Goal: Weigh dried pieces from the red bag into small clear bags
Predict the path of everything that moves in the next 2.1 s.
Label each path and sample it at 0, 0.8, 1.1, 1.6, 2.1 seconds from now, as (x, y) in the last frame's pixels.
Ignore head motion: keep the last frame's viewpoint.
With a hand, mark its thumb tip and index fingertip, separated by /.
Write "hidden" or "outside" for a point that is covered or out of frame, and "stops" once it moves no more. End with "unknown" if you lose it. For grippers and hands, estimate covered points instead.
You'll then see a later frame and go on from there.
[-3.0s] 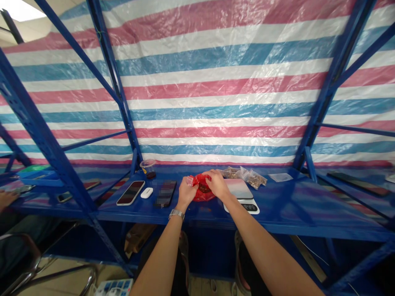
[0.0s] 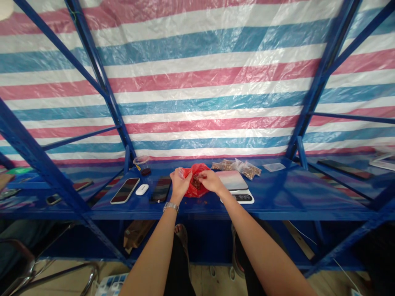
small clear bag: (181, 173) (191, 176) stops
left hand: (191, 174)/(185, 171) (193, 179)/(195, 177) (198, 181)/(194, 175) (201, 179)/(200, 171) (201, 179)/(200, 172)
right hand: (200, 179)/(196, 180) (199, 178)/(193, 174) (196, 180)/(190, 174) (201, 176)/(195, 166) (202, 174)/(193, 169)

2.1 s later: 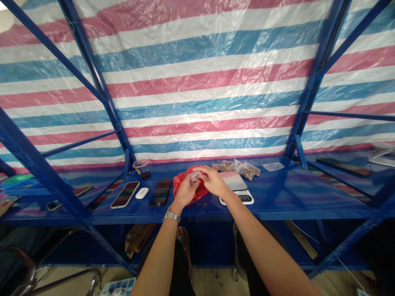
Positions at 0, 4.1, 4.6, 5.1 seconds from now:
small clear bag: (193, 179) hidden (183, 184) (178, 182)
small clear scoop cup: (197, 174) (202, 184) (201, 188) (200, 185)
right hand: (201, 176)/(192, 171) (207, 186)/(201, 182) (205, 192)/(198, 187) (201, 191)/(195, 187)

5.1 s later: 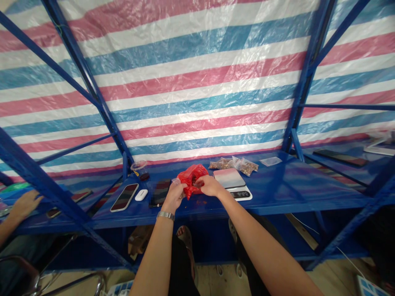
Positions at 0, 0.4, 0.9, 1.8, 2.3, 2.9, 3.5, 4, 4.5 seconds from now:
red plastic bag: (193, 179) (192, 179) (196, 188) (194, 181) (190, 179) (190, 178) (194, 181) (198, 183) (197, 184)
small clear bag: (177, 183) (178, 181) (187, 180) (180, 183) (173, 182) (174, 182) (178, 175) (188, 178) (186, 180)
small clear scoop cup: (198, 183) (197, 178) (191, 175) (201, 179) (200, 171) (198, 167) (199, 174) stops
left hand: (189, 187)/(188, 183) (187, 188)/(186, 183) (194, 186)/(192, 180) (191, 188)/(187, 187) (185, 184)/(185, 183) (187, 184)/(185, 185) (180, 177)/(178, 175) (194, 181)/(191, 179) (200, 177)/(195, 180)
right hand: (200, 189)/(194, 186) (200, 182)/(194, 181) (196, 176)/(186, 172) (203, 181)/(200, 178) (205, 172)/(199, 168) (201, 172)/(197, 168) (203, 178)/(196, 175) (205, 182)/(198, 180) (203, 178)/(196, 176)

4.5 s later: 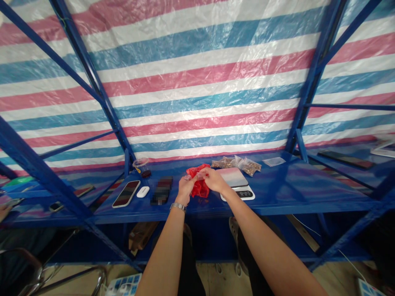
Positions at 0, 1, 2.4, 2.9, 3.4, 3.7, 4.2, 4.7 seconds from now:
small clear bag: (188, 178) (182, 180) (189, 177) (178, 180) (182, 179) (185, 178) (183, 177) (188, 178)
small clear scoop cup: (201, 175) (204, 177) (197, 167) (202, 178) (203, 177) (203, 179) (201, 178) (192, 174)
left hand: (202, 175)/(197, 179) (195, 177)/(192, 177) (198, 178)/(194, 177) (188, 182)/(184, 181) unknown
right hand: (205, 177)/(198, 175) (209, 182)/(199, 179) (202, 171)/(195, 165) (207, 180)/(203, 174) (210, 180)/(204, 175) (208, 182)/(203, 176) (204, 180)/(200, 178) (199, 175)/(190, 172)

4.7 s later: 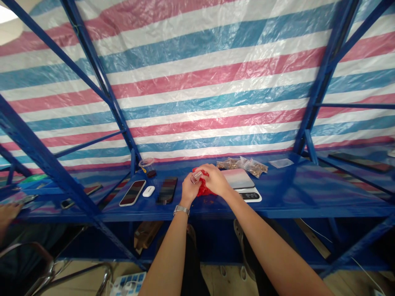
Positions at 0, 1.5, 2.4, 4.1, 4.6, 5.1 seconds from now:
small clear bag: (193, 178) (187, 180) (187, 180) (182, 184) (181, 182) (181, 179)
small clear scoop cup: (197, 174) (207, 179) (213, 181) (211, 177) (206, 165) (208, 172)
left hand: (200, 182)/(199, 180) (197, 182)/(195, 182) (197, 183)/(193, 181) (196, 185)/(189, 189) unknown
right hand: (204, 176)/(196, 172) (212, 182)/(205, 176) (217, 183)/(213, 179) (217, 181)/(212, 175) (212, 171)/(206, 166) (215, 175)/(207, 170)

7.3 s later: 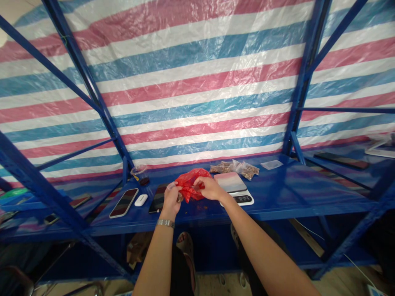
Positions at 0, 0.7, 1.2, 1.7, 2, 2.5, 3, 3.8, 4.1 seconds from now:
small clear bag: (171, 187) (172, 180) (195, 184) (190, 183) (189, 183) (189, 181) (186, 183) (182, 192) hidden
small clear scoop cup: (198, 186) (205, 180) (204, 184) (206, 180) (205, 179) (196, 175) (193, 174) (196, 193) (198, 192)
left hand: (182, 188)/(177, 183) (179, 178)/(176, 179) (200, 191)/(198, 188) (201, 185)/(195, 188) (201, 180)/(197, 186) (197, 183)/(194, 181) (194, 185)/(192, 182) (194, 189)/(191, 194) unknown
right hand: (197, 190)/(194, 187) (211, 184)/(204, 178) (208, 185)/(203, 182) (208, 186)/(201, 182) (208, 182)/(203, 178) (201, 178)/(196, 173) (199, 177)/(192, 174) (199, 196)/(192, 194) (202, 193)/(196, 191)

